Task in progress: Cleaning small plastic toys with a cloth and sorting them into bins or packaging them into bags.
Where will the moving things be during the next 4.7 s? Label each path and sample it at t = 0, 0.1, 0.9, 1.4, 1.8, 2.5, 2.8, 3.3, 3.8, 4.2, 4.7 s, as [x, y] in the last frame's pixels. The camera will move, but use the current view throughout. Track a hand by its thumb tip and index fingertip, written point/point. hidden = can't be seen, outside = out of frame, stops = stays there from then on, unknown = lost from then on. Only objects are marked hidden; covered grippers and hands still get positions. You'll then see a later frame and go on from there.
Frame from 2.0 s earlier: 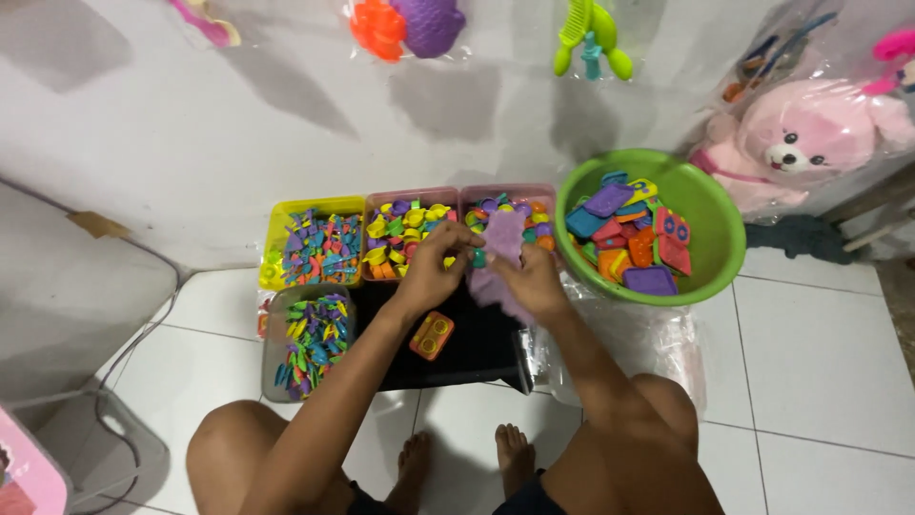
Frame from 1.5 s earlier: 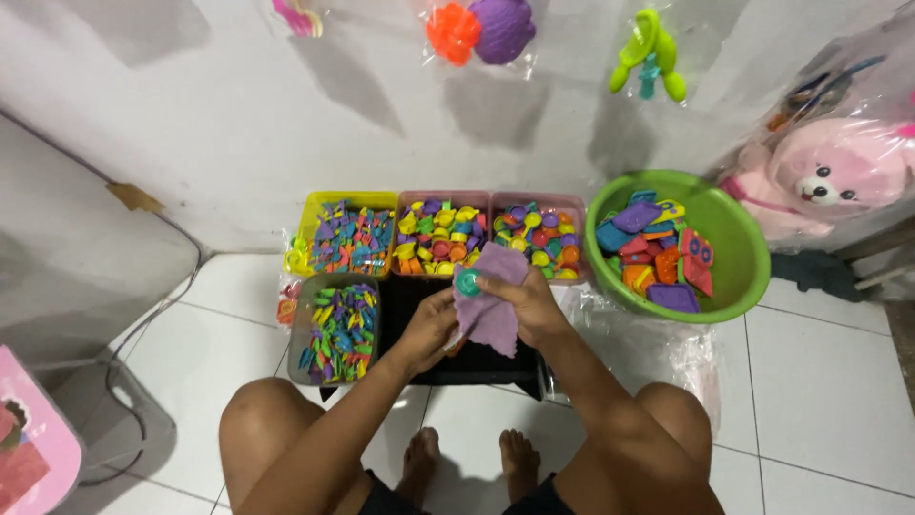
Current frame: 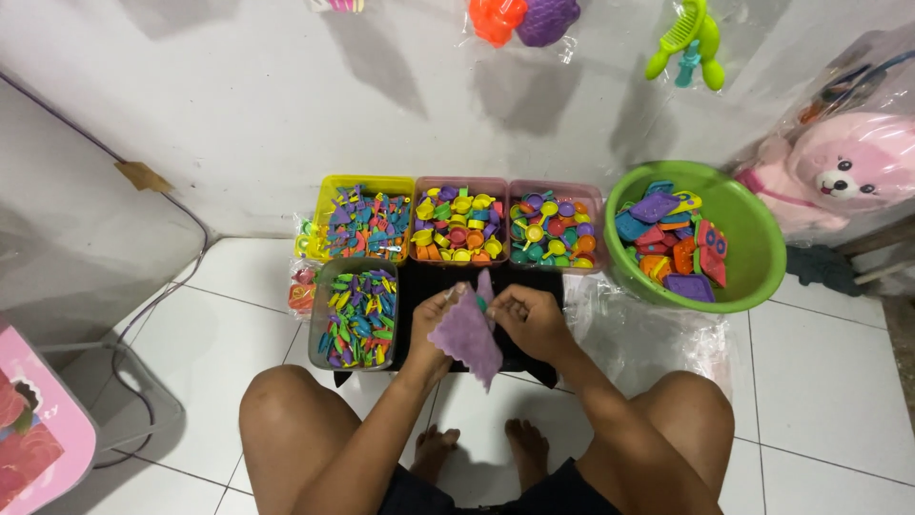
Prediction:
purple cleaning cloth: [466, 332] [472, 322] [480, 325] [477, 306] [485, 303] [485, 316] [463, 293] [467, 301] [480, 307] [467, 298] [463, 291]
teal toy frying pan: [483, 305] [480, 295] [477, 297] [475, 299] [487, 301] [480, 294] [477, 291] [480, 296] [490, 302] [476, 288] [467, 289]
left hand: [461, 284]/[474, 294] [458, 287]/[471, 295] [480, 292]/[470, 301] [473, 303]/[470, 289] [477, 308]/[479, 302] [474, 334]/[486, 326] [464, 307]/[465, 299] [474, 307]/[475, 301] [469, 308]/[476, 295] [478, 310]/[478, 297] [460, 294]/[467, 292]

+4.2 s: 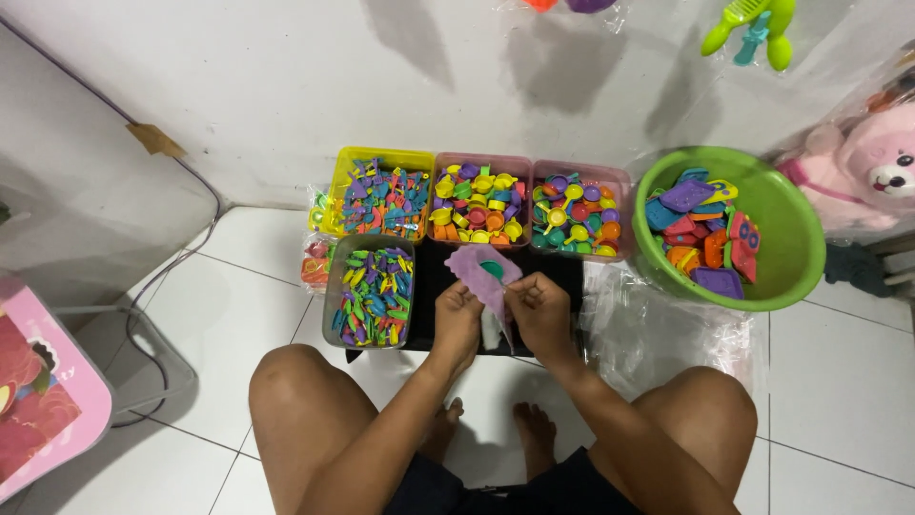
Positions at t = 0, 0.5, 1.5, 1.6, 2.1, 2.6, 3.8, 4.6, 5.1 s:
purple cleaning cloth: [482, 280] [479, 273] [487, 277] [480, 275] [492, 299] [421, 283] [494, 356] [492, 382] [495, 380]
teal toy frying pan: [492, 270] [483, 272] [501, 277] [495, 271] [527, 262] [525, 285] [530, 292] stops
yellow toy pot: hidden hidden hidden hidden hidden hidden [507, 347] [499, 377] [508, 370]
left hand: [493, 294]/[493, 280] [476, 276]/[483, 275] [493, 304]/[497, 294] [486, 296]/[489, 278] [483, 314]/[498, 295] [405, 282]/[422, 270] [487, 348]/[492, 336] [492, 353]/[490, 354] [497, 349]/[496, 350]
right hand: [508, 294]/[508, 290] [499, 304]/[492, 302] [503, 303]/[500, 299] [499, 300]/[497, 298] [536, 265]/[540, 261] [532, 264]/[536, 265] [521, 347]/[521, 335] [503, 388]/[495, 365] [501, 383]/[504, 360]

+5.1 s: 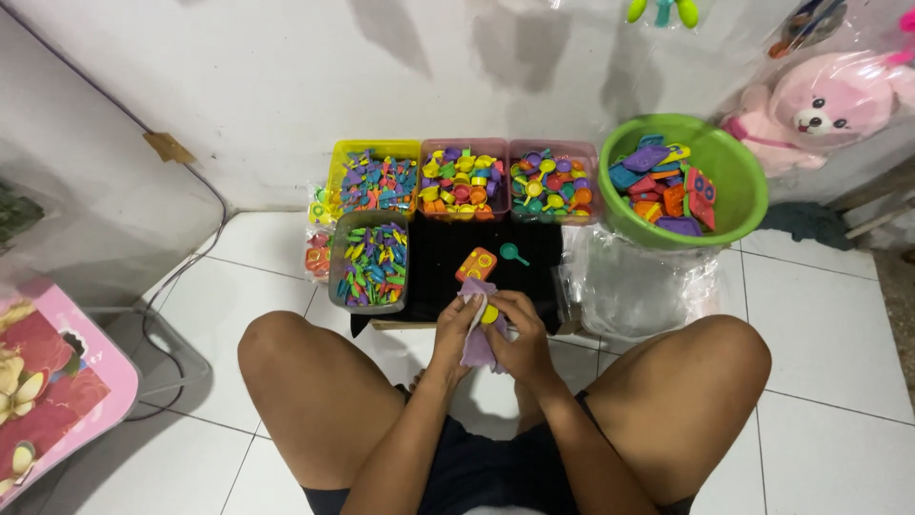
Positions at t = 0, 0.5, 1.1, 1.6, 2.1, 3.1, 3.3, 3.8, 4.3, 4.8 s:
purple cleaning cloth: [479, 326] [482, 324] [483, 319] [483, 310] [485, 311] [481, 314] [470, 314] [479, 317] [469, 300] [484, 320]
left hand: [478, 298]/[478, 301] [480, 299]/[481, 305] [481, 298]/[479, 291] [479, 301]/[478, 295] [479, 296]/[481, 297] [471, 296]/[484, 299] [453, 297]/[474, 296] [480, 305]/[484, 307] stops
right hand: [482, 322]/[483, 300] [493, 325]/[491, 298] [497, 325]/[498, 297] [496, 325]/[500, 295] [495, 326]/[495, 298] [491, 319]/[487, 301] [484, 331]/[472, 319] [493, 325]/[496, 292] [491, 326]/[487, 323] [502, 319]/[486, 326]

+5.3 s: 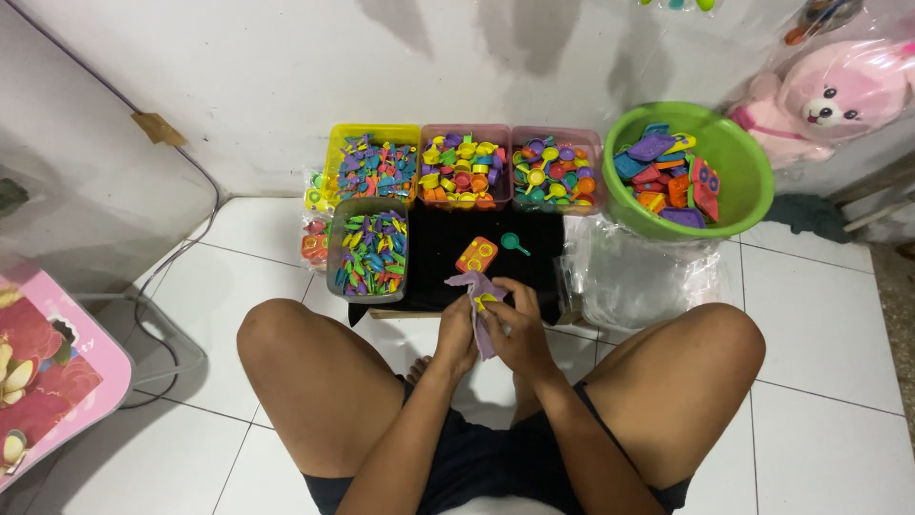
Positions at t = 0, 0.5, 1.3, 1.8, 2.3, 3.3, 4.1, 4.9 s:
purple cleaning cloth: [479, 303] [473, 300] [472, 296] [375, 192] [258, 199] [343, 217] [483, 192] [469, 178]
yellow toy pot: [485, 300] [484, 310] [493, 277] [512, 264] [510, 263] stops
blue toy utensil set: hidden hidden hidden hidden hidden [401, 176] [511, 152] [502, 155]
left hand: [472, 296]/[482, 298] [475, 286]/[476, 287] [472, 287]/[481, 288] [326, 204]/[345, 186] [201, 190]/[222, 159] [306, 219]/[321, 203] [510, 194]/[485, 176] [467, 168]/[474, 165]
right hand: [483, 312]/[480, 311] [476, 322]/[482, 315] [494, 286]/[493, 288] [507, 261]/[503, 251] [393, 185]/[392, 180] [417, 171]/[420, 157] [516, 190]/[525, 138] [509, 182]/[517, 133]

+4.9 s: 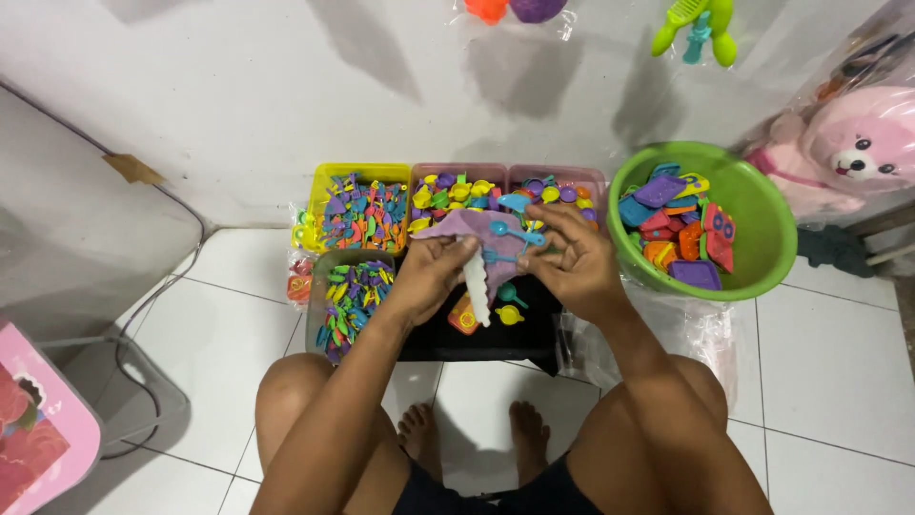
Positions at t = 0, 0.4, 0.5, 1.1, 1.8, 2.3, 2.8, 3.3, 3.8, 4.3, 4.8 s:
purple cleaning cloth: [476, 250] [472, 276] [467, 278] [454, 280] [453, 272] [453, 259] [462, 263] [459, 261] [454, 253] [423, 248] [460, 261]
blue toy utensil set: [513, 230] [497, 252] [494, 252] [484, 266] [479, 265] [479, 276] [487, 286] [489, 282] [502, 233] [472, 256] [464, 248]
left hand: [475, 241]/[481, 234] [484, 263]/[483, 260] [481, 265]/[475, 253] [469, 277]/[467, 264] [459, 271]/[460, 282] [451, 268]/[447, 275] [472, 281]/[470, 275] [458, 267]/[467, 270] [422, 250]/[445, 237] [361, 241]/[401, 223] [429, 248]/[454, 239]
right hand: [521, 260]/[530, 207] [503, 286]/[494, 236] [501, 284]/[489, 237] [485, 293]/[470, 251] [481, 290]/[471, 246] [499, 266]/[488, 259] [493, 275]/[491, 263] [496, 266]/[497, 259] [517, 231]/[522, 231] [494, 251]/[497, 247] [462, 273]/[463, 270]

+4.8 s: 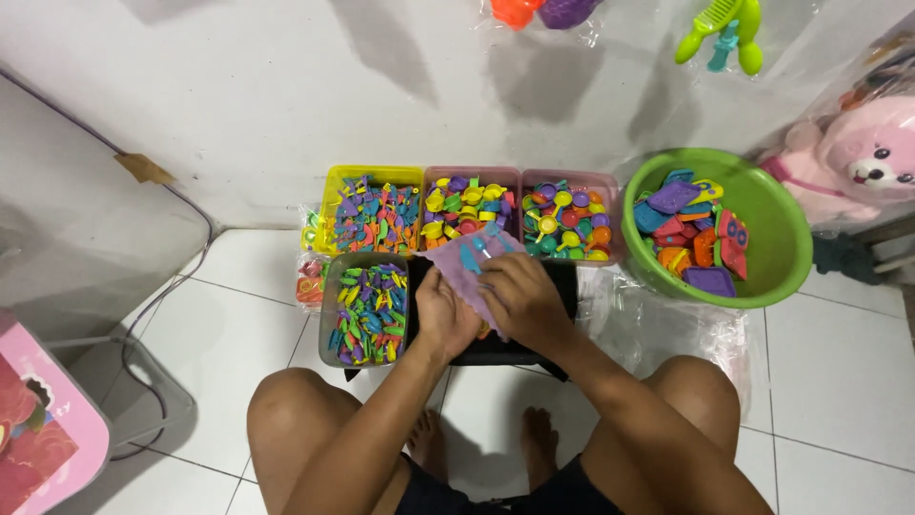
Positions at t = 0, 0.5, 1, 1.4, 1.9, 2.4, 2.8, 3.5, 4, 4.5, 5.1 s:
purple cleaning cloth: [472, 269] [495, 300] [490, 295] [490, 293] [480, 291] [483, 293] [479, 292] [481, 291] [474, 289] [436, 276] [322, 246]
blue toy utensil set: [479, 257] [501, 279] [516, 280] [513, 287] [503, 282] [506, 279] [505, 279] [504, 256] [504, 261] [532, 262] hidden
left hand: [440, 255]/[466, 247] [468, 277]/[483, 290] [475, 284]/[482, 288] [492, 288]/[495, 283] [474, 267]/[482, 280] [497, 284]/[489, 279] [493, 290]/[489, 283] [491, 284]/[488, 280] [490, 289]/[485, 276] [403, 256]/[420, 242] [274, 258]/[295, 235]
right hand: [476, 283]/[477, 280] [497, 288]/[493, 258] [513, 268]/[517, 251] [513, 264]/[515, 257] [508, 277]/[504, 255] [511, 276]/[509, 250] [510, 278]/[507, 251] [513, 277]/[512, 233] [511, 280]/[510, 237] [540, 268]/[547, 237] [512, 281]/[510, 274]

